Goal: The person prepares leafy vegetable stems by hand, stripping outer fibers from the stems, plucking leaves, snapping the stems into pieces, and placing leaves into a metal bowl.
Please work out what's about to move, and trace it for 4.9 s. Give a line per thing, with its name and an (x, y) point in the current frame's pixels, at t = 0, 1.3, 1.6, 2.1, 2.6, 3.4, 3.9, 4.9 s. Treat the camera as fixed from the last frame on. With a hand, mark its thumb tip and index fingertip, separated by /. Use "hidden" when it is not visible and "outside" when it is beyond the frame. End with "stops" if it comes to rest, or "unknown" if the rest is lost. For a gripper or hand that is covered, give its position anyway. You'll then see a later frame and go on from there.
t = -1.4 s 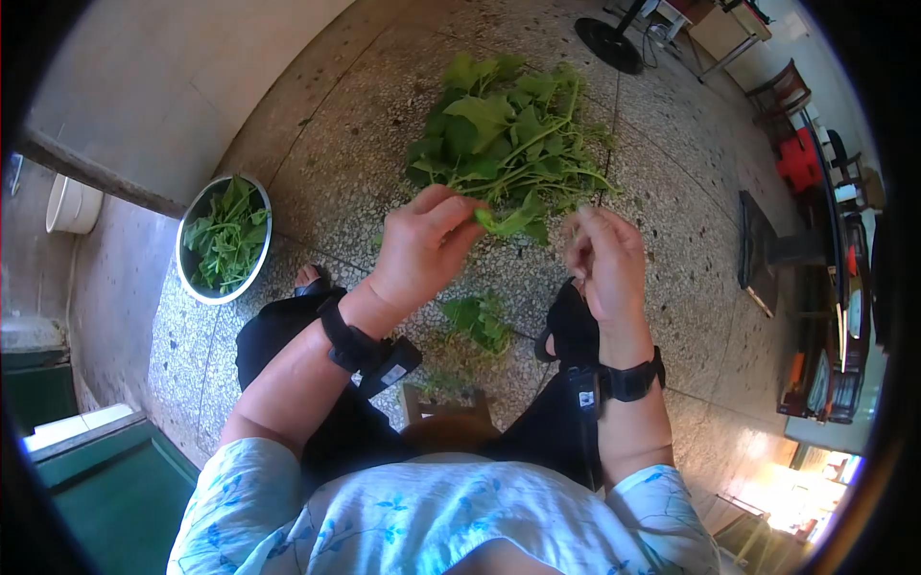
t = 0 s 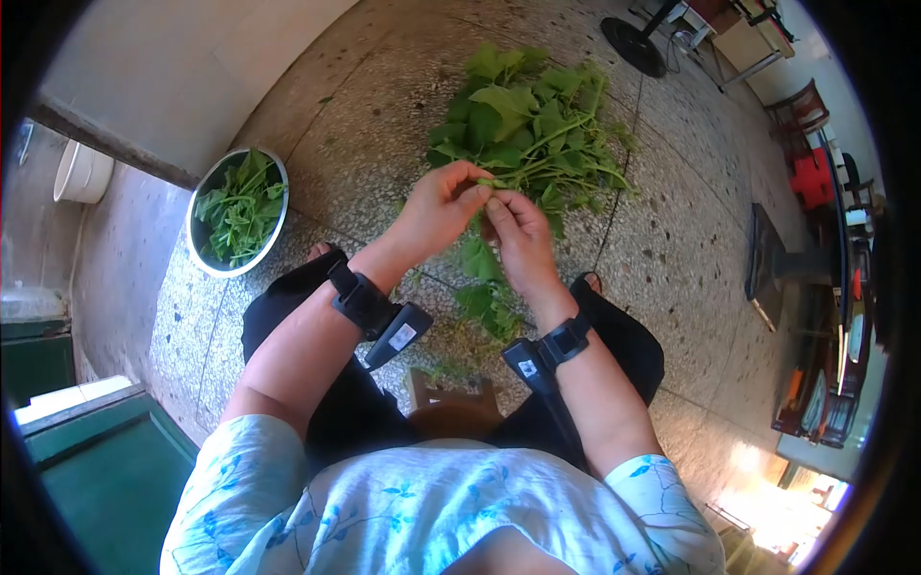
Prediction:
leafy green vine shoot: (486, 216) (474, 231) (479, 231) (534, 209) (482, 200) (489, 201) (492, 201) (491, 224)
left hand: (488, 193)/(491, 184) (478, 194)/(480, 199) (484, 193)/(485, 197) (538, 195)/(542, 184) (517, 214)/(521, 195) (481, 163)/(492, 172) (478, 157)/(487, 167) (526, 212)/(530, 199)
right hand: (490, 200)/(481, 205) (474, 228)/(464, 232) (478, 234)/(469, 240) (536, 203)/(521, 211) (523, 220)/(506, 220) (499, 199)/(484, 209) (508, 204)/(493, 218) (526, 213)/(515, 219)

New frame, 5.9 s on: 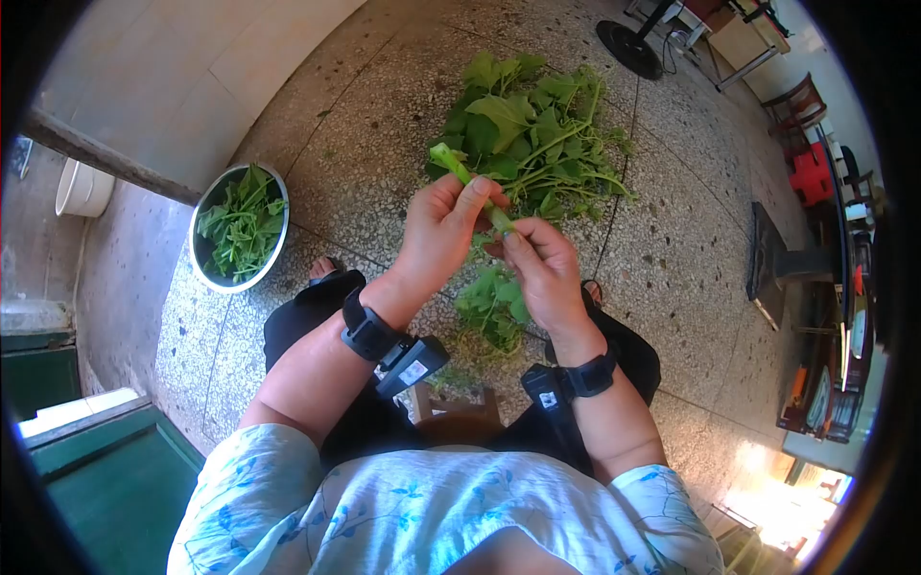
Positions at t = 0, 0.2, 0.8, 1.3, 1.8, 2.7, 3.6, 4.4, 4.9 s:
leafy green vine shoot: (498, 230) (491, 241) (503, 252) (484, 251) (494, 243) (497, 244) (479, 225) (466, 248) (468, 262)
left hand: (483, 182)/(501, 196) (491, 199)/(496, 202) (515, 232)/(513, 228) (514, 234)/(510, 222) (490, 209)/(496, 217) (449, 167)/(473, 183) (395, 144)/(424, 155) (423, 165)/(445, 184) (451, 178)/(464, 202)
right hand: (507, 238)/(499, 239) (500, 244)/(498, 241) (516, 237)/(514, 239) (509, 230)/(504, 241) (505, 233)/(497, 244) (532, 256)/(530, 267) (495, 291)/(504, 290) (457, 249)/(460, 244) (460, 265)/(455, 257)

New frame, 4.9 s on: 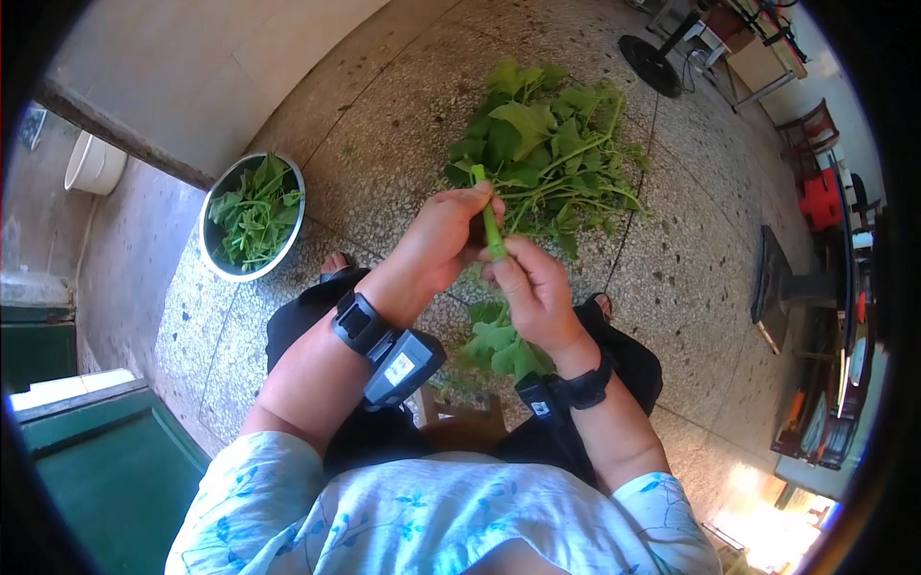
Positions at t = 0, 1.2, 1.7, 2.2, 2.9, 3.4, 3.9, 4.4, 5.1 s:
leafy green vine shoot: (498, 266) (523, 288) (526, 270) (537, 274) (534, 304) (525, 307) (531, 304) (543, 304) (528, 314)
peeled green stem piece: hidden hidden hidden hidden (502, 213) (516, 238) (493, 222) (498, 225) (512, 242)
left hand: (485, 181)/(496, 206) (527, 247)/(541, 237) (497, 195)/(508, 203) (464, 177)/(479, 188) (505, 213)/(499, 223) (521, 253)/(502, 256) (502, 219)/(492, 228) (494, 210)/(507, 211) (515, 250)/(519, 240)
right hand: (492, 268)/(485, 261) (537, 259)/(525, 273) (549, 261)/(541, 282) (567, 289)/(561, 306) (525, 258)/(517, 256) (513, 266)/(521, 268) (535, 257)/(538, 258) (540, 247)/(532, 251) (514, 259)/(522, 263)

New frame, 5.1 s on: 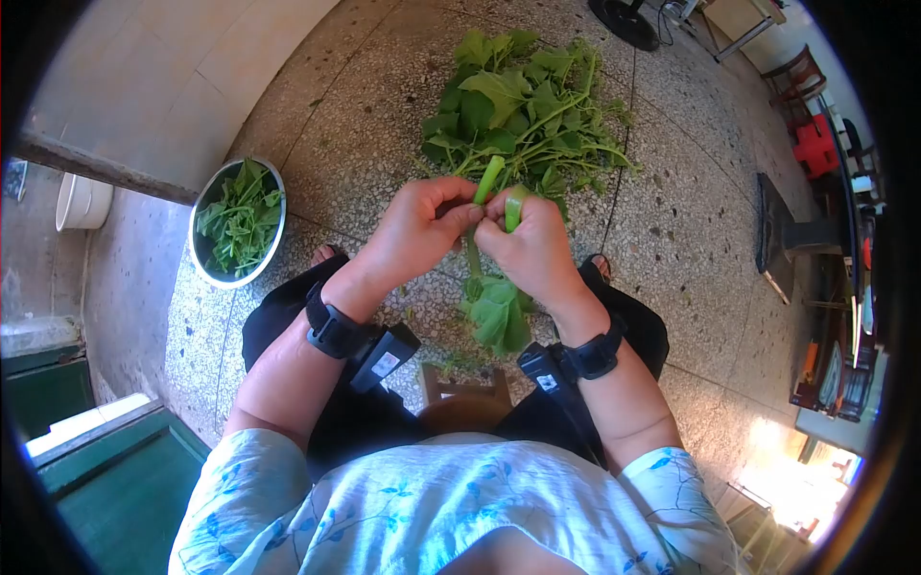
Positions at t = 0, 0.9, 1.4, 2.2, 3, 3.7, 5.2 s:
leafy green vine shoot: (504, 282) (504, 271) (502, 277) (505, 277) (501, 289) (497, 264) (442, 292)
peeled green stem piece: (478, 208) (463, 198) (475, 209) (461, 188) (436, 172) (467, 216) (392, 225)
left hand: (481, 216)/(487, 205) (465, 200)/(466, 198) (480, 211)/(476, 209) (466, 199)/(476, 169) (440, 176)/(437, 146) (461, 220)/(481, 190) (374, 176)/(387, 169)
right hand: (481, 225)/(491, 228) (478, 223)/(481, 223) (478, 228)/(482, 229) (503, 210)/(505, 210) (463, 240)/(464, 227) (508, 186)/(502, 180) (414, 248)/(420, 241)

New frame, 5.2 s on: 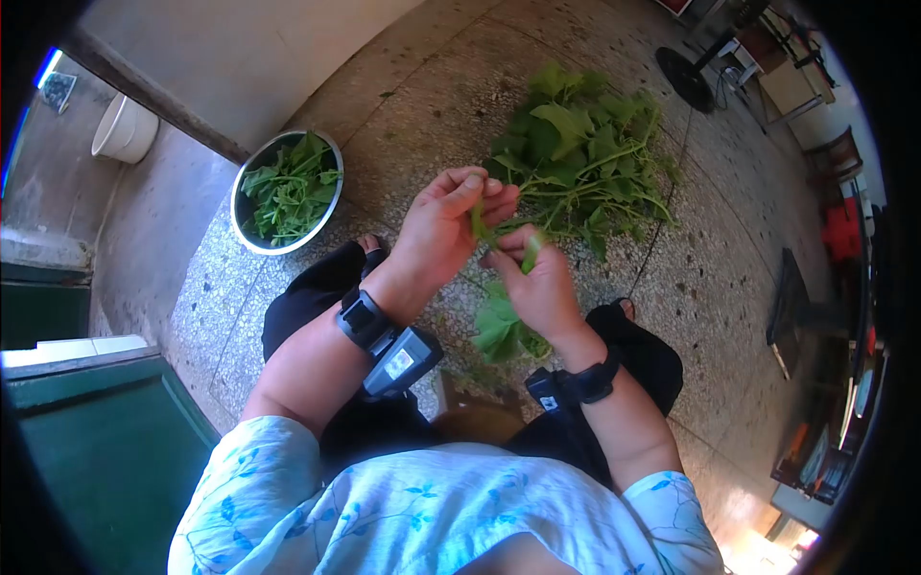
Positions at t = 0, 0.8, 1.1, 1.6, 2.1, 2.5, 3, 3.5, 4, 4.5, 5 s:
leafy green vine shoot: (511, 299) (515, 295) (532, 296) (524, 295) (562, 276) (565, 239) (547, 261) (541, 236) (572, 262) (543, 215) (477, 164)
peeled green stem piece: (481, 227) (487, 210) (491, 229) (362, 152) hidden hidden hidden hidden hidden hidden hidden
left hand: (476, 177)/(488, 174) (517, 218)/(520, 206) (503, 233)/(501, 221) (372, 151)/(368, 137) (550, 273)/(559, 247) (575, 254)/(582, 235) (555, 260)/(559, 248) (569, 255)/(571, 247) (564, 226)/(561, 223) (482, 149)/(484, 153) (353, 110)/(356, 114)
right hand: (494, 253)/(501, 248) (534, 230)/(527, 224) (535, 231)/(529, 234) (544, 228)/(543, 244) (605, 220)/(549, 206) (600, 239)/(590, 208) (583, 251)/(588, 239) (591, 237)/(582, 236) (599, 234)/(589, 230) (653, 234)/(644, 247) (728, 266)/(719, 275)

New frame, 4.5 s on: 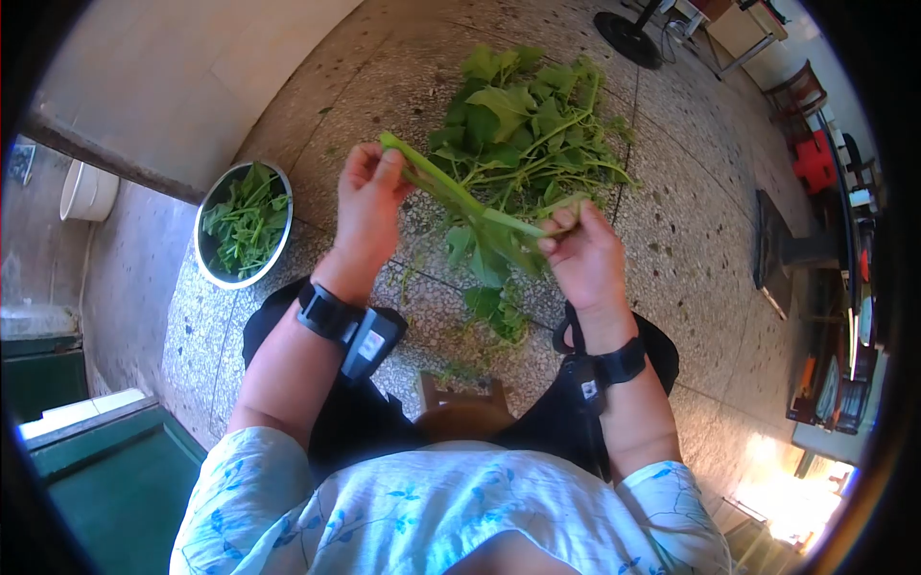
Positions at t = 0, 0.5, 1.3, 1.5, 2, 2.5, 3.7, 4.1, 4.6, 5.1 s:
leafy green vine shoot: (463, 204) (388, 168) (366, 164) (468, 210) (532, 234) (522, 253) (606, 268) (579, 264) (544, 269) (524, 278)
thin stalk with single leaf: hidden hidden hidden hidden (416, 235) (442, 259) (395, 139) (368, 181) (424, 208) (490, 254)
left hand: (392, 151)/(395, 155) (270, 140)/(275, 143) (346, 127)/(336, 120) (462, 175)/(455, 162) (441, 194)/(446, 179) (488, 207)/(495, 195) (276, 110)/(281, 96) (396, 150)/(400, 141) (487, 239)/(500, 232) (490, 217)/(491, 212)
right hand: (590, 200)/(581, 216) (686, 218)/(678, 230) (513, 298)/(517, 285) (493, 234)/(503, 192) (525, 222)/(527, 220) (503, 232)/(497, 220) (623, 211)/(614, 221) (596, 212)/(587, 221) (527, 236)/(520, 237) (517, 236)/(514, 241)

